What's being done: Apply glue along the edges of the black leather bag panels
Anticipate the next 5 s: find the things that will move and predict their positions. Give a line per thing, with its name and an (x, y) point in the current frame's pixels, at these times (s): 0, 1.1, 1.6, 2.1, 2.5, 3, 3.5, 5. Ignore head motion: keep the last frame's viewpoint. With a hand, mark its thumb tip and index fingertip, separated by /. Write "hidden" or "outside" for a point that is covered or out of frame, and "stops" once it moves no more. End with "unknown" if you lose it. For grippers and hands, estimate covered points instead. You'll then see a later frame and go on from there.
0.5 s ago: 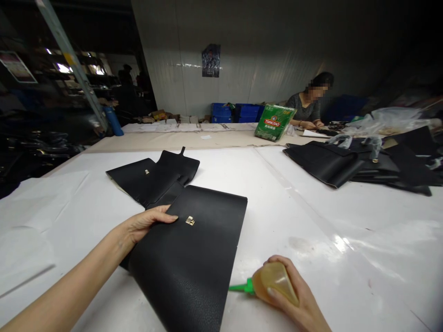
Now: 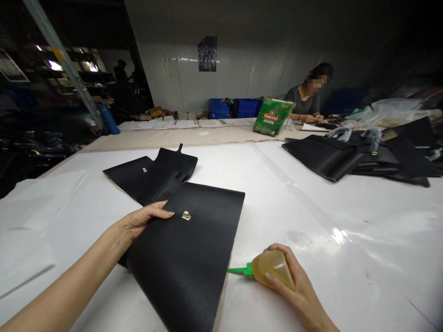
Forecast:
black leather bag panel with clasp and wrapped handle: (186, 249) (195, 234) (198, 192) (208, 221) (219, 208) (224, 208) stops
amber glue bottle with green nozzle: (271, 269) (297, 277) (340, 293) (394, 313) (312, 235) (304, 237) (303, 239) (306, 245)
left hand: (173, 217)/(183, 206) (204, 185)/(206, 190) (183, 153)/(184, 137) (196, 213)/(207, 197) (204, 197)/(212, 187) (209, 194)/(217, 186) stops
right hand: (269, 275)/(271, 255) (300, 274)/(291, 259) unknown

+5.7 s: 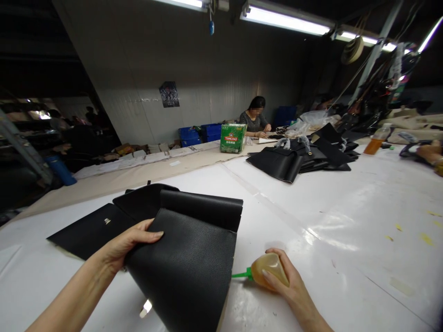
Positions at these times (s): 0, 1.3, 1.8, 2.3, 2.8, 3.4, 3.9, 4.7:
amber glue bottle with green nozzle: (268, 271) (270, 271) (267, 274) (266, 277) (262, 289) (261, 293) (258, 321) (267, 309)
right hand: (267, 267)/(269, 253) (268, 265)/(271, 253) (265, 270)/(268, 256) (263, 279)/(267, 260) (259, 289)/(262, 269) (258, 296)/(261, 276) (257, 311)/(260, 287) (266, 302)/(267, 286)

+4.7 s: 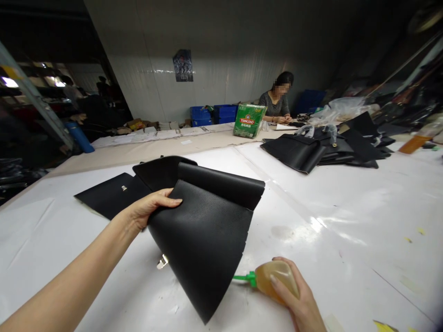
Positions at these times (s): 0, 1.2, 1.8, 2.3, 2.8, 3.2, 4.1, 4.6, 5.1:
black leather bag panel with clasp and wrapped handle: (204, 224) (215, 198) (195, 216) (181, 224) (182, 222) (182, 220) (182, 221) (182, 225) (183, 228)
amber glue bottle with green nozzle: (274, 280) hidden hidden (274, 219) (261, 216) (264, 217) (261, 219) (260, 234) (252, 256)
left hand: (181, 204)/(189, 196) (205, 167)/(207, 169) (168, 217)/(173, 213) (145, 232)/(152, 227) stops

